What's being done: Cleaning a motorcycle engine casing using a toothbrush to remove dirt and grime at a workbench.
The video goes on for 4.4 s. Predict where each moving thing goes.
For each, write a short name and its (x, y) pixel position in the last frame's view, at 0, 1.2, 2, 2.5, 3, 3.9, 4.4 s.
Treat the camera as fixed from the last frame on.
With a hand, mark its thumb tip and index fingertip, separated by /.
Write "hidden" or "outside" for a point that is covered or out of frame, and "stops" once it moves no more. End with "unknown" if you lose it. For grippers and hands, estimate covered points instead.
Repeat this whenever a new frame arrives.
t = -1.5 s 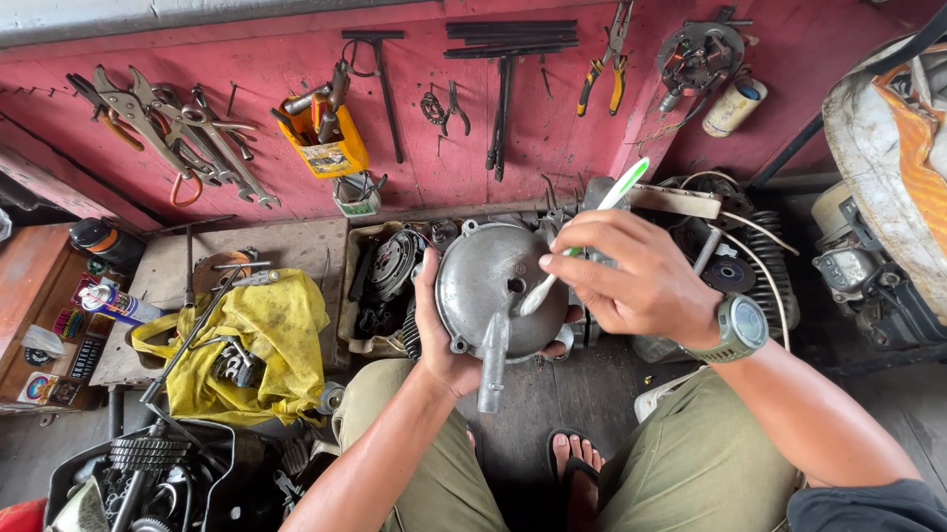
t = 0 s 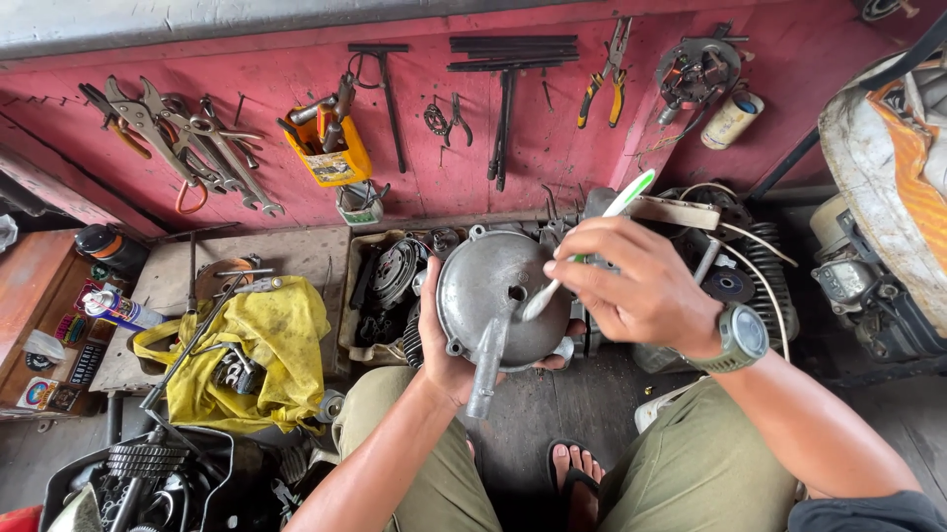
right hand: (570, 275)/(546, 275) (571, 270)/(546, 269) (573, 257)/(557, 257) (568, 274)/(545, 272) (557, 286)/(534, 288) (578, 253)/(559, 256) (569, 274)/(545, 275)

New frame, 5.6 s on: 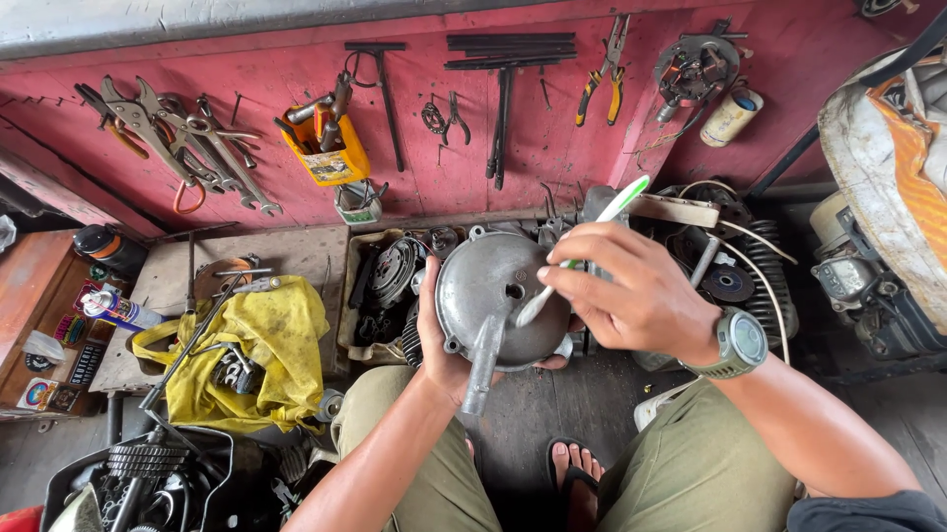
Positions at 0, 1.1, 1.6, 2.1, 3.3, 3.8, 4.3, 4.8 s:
white and green toothbrush: (582, 251) (582, 244) (588, 235) (583, 244) (581, 249) (573, 256) (579, 246) (565, 263)
right hand: (564, 282)/(540, 282) (567, 276)/(540, 275) (570, 265)/(552, 261) (566, 274)/(541, 275) (564, 280)/(541, 280) (554, 286)/(538, 288) (561, 278)/(541, 278) (552, 294)/(531, 296)

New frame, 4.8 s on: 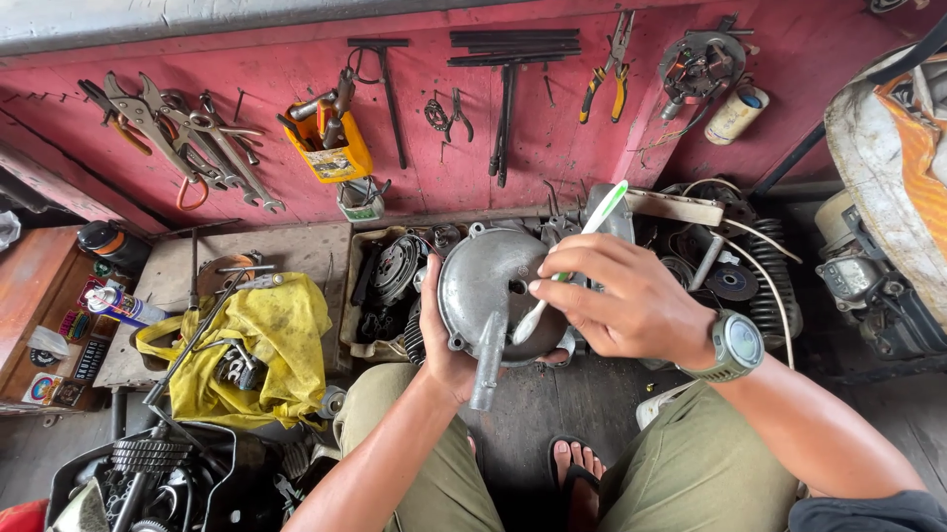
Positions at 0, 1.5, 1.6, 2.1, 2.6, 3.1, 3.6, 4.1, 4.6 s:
white and green toothbrush: (570, 262) (581, 248) (577, 256) (583, 245) (579, 252) (582, 249) (575, 255) (584, 243) (575, 257)
right hand: (556, 292)/(534, 294) (564, 271)/(547, 273) (558, 280)/(544, 281) (564, 268)/(552, 270) (560, 277)/(548, 280) (563, 273)/(549, 276) (559, 282)/(543, 283) (568, 267)/(552, 267) (558, 283)/(542, 281)

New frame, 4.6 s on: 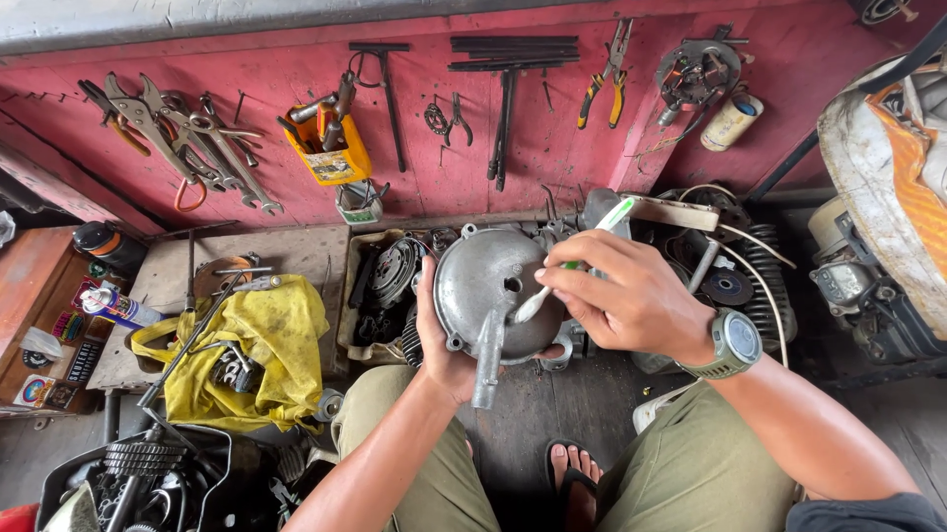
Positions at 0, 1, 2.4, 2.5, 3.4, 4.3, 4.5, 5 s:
white and green toothbrush: (574, 260) (586, 246) (588, 242) (587, 246) (590, 242) (585, 243) (574, 262) (580, 248)
right hand: (558, 286)/(542, 284) (569, 270)/(555, 271) (573, 265)/(561, 266) (569, 271)/(557, 272) (574, 263)/(560, 264) (570, 269)/(556, 270) (560, 289)/(544, 289) (565, 275)/(548, 277)

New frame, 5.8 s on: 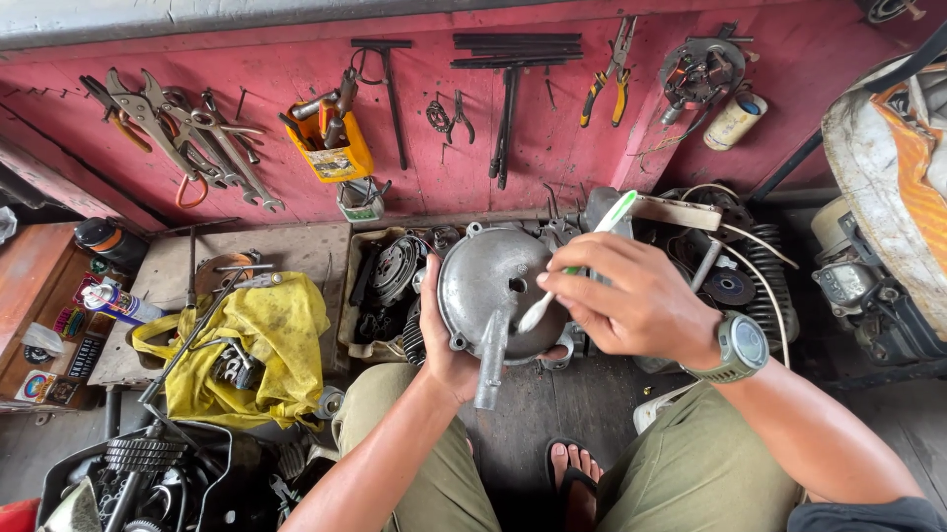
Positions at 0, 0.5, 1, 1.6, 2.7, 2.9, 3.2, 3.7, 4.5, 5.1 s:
white and green toothbrush: (577, 260) (578, 262) (573, 266) (583, 249) (584, 258) (587, 246) (581, 258) (584, 250) (589, 244) (582, 256)
right hand: (561, 291)/(544, 294) (563, 293)/(543, 295) (558, 296)/(542, 296) (569, 282)/(550, 281) (568, 287)/(549, 287) (571, 274)/(554, 276) (565, 286)/(546, 285) (569, 279)/(550, 279) (571, 271)/(558, 269) (565, 282)/(549, 283)

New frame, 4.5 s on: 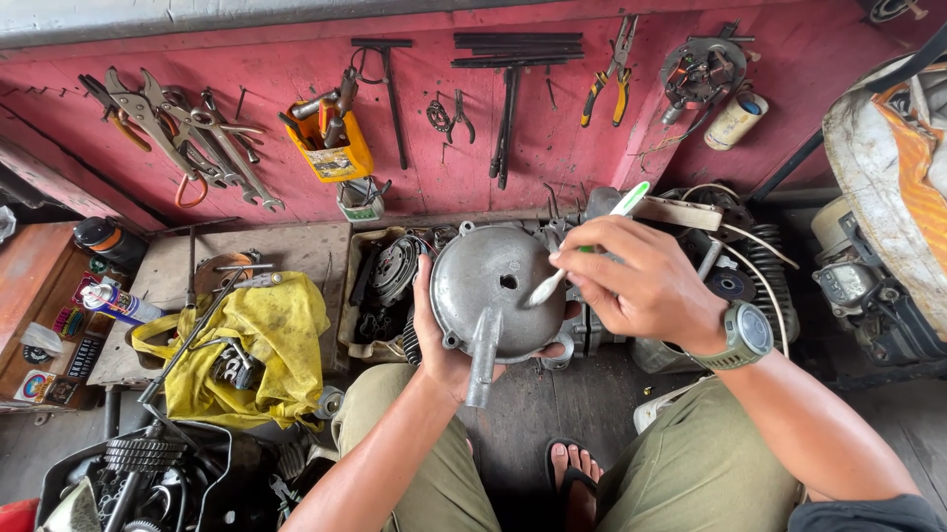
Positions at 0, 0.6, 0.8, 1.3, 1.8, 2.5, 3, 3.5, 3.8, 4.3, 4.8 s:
left hand: (414, 257)/(518, 248) (418, 261)/(498, 245) (427, 256)/(512, 241) (421, 257)/(501, 243) (424, 255)/(512, 240) (424, 255)/(506, 241) (410, 239)/(513, 230) (409, 255)/(497, 238) (409, 256)/(496, 240) (410, 244)/(508, 233) (413, 252)/(496, 240)

